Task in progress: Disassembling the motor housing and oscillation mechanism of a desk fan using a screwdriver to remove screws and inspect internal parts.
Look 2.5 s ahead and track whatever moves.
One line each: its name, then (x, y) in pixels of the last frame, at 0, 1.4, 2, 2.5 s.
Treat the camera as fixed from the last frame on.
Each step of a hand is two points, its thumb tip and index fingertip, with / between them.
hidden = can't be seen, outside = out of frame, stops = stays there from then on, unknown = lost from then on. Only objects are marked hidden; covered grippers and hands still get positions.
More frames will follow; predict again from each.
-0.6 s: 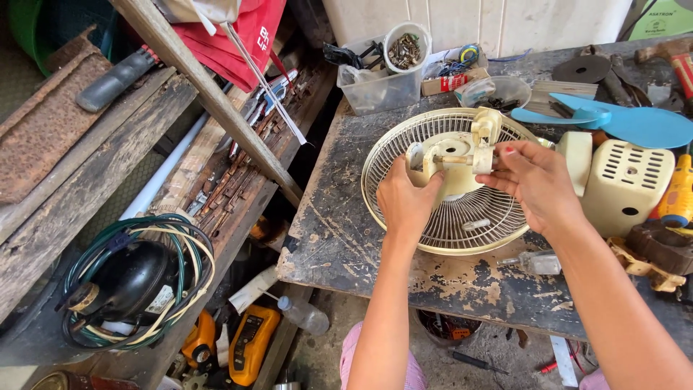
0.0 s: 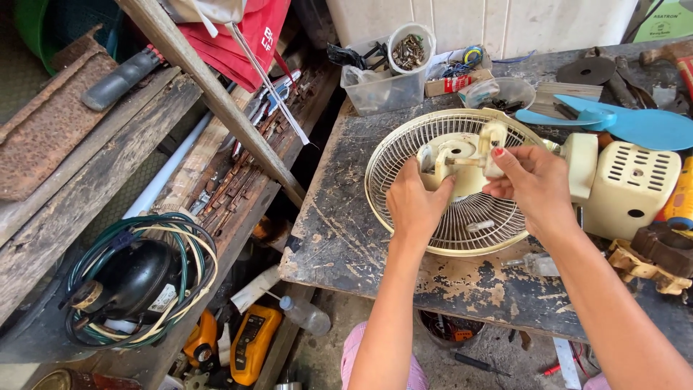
cream plastic fan pivot bracket with metal bolt: (491, 148) (483, 145) (513, 126) (505, 133)
right hand: (502, 156)/(500, 158) (496, 181)/(501, 146) (543, 138)/(529, 138) (516, 151)/(518, 135)

